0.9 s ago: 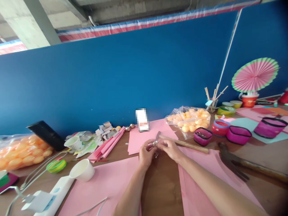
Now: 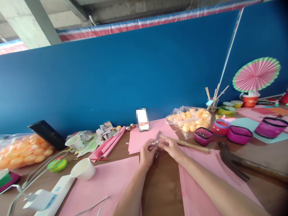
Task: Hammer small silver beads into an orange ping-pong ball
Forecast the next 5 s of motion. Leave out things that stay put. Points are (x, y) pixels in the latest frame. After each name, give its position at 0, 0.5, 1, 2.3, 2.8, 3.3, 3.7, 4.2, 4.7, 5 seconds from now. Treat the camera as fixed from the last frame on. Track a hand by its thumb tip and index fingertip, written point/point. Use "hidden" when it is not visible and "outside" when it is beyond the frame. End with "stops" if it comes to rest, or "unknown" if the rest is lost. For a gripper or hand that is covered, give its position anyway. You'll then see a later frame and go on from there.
ping-pong ball studded with silver beads: (155, 143) (155, 144) (156, 143) (155, 144) (147, 142) stops
small hammer with light wooden handle: (183, 143) (183, 143) (183, 143) (183, 143) (182, 142) (178, 139) (174, 146) stops
left hand: (157, 148)/(156, 141) (158, 148)/(157, 141) (158, 147)/(156, 140) (152, 143)/(153, 140) (152, 143)/(145, 135) (149, 143)/(144, 137) stops
right hand: (159, 144)/(159, 146) (159, 144)/(158, 140) (160, 143)/(158, 140) (158, 145)/(155, 140) (170, 141)/(172, 137) (168, 136)/(168, 136) (165, 141)/(161, 138) stops

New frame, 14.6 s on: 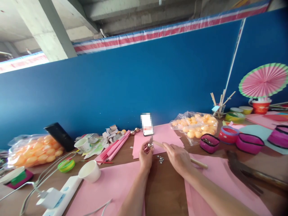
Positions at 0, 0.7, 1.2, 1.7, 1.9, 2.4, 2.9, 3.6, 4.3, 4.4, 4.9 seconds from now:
ping-pong ball studded with silver beads: (150, 146) (148, 145) (148, 146) (147, 146) (147, 145) (149, 146) (149, 145) (156, 147) (158, 148) stops
small hammer with light wooden handle: (178, 153) (178, 153) (176, 154) (188, 149) stops
left hand: (153, 148)/(149, 141) (152, 146)/(147, 141) (152, 147)/(148, 141) (150, 146)/(145, 142) (151, 146)/(146, 142) (152, 148)/(147, 141) (153, 148)/(147, 141) (159, 150)/(154, 141) (161, 152)/(157, 143) stops
right hand: (167, 149)/(164, 144) (167, 149)/(163, 144) (166, 149)/(162, 145) (177, 144)/(175, 143) (170, 147)/(166, 143) (161, 155)/(161, 159) (164, 152)/(164, 155) (164, 148)/(162, 149) (164, 147)/(163, 148) (164, 148)/(162, 148) (163, 148)/(161, 150)

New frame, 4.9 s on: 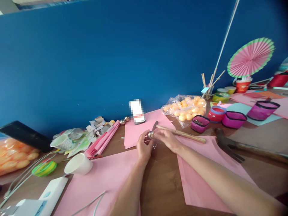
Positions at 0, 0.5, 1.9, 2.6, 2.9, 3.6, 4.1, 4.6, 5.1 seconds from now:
ping-pong ball studded with silver beads: (151, 135) (150, 135) (151, 135) (151, 136) (151, 136) (150, 136) (151, 136) (145, 134) (143, 135)
small hammer with light wooden handle: (179, 133) (179, 133) (179, 133) (179, 133) (179, 133) (179, 133) (179, 133) (179, 134) (171, 133)
left hand: (154, 139)/(149, 130) (154, 139)/(149, 130) (153, 140)/(151, 132) (153, 140)/(151, 132) (153, 140)/(151, 132) (152, 137)/(150, 133) (153, 138)/(150, 131) (149, 137)/(143, 128) (147, 137)/(141, 130)
right hand: (155, 135)/(154, 137) (155, 135)/(154, 137) (154, 136)/(154, 136) (154, 137)/(151, 133) (153, 137)/(151, 134) (155, 136)/(152, 133) (157, 135)/(154, 131) (171, 130)/(170, 129) (165, 130)/(160, 126)

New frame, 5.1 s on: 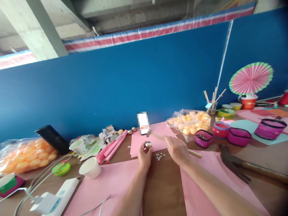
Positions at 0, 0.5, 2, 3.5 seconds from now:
small hammer with light wooden handle: (174, 145) (173, 147) (173, 147) (180, 144)
left hand: (152, 147)/(147, 140) (150, 147)/(146, 141) (146, 143)/(147, 143) (147, 144)/(145, 141)

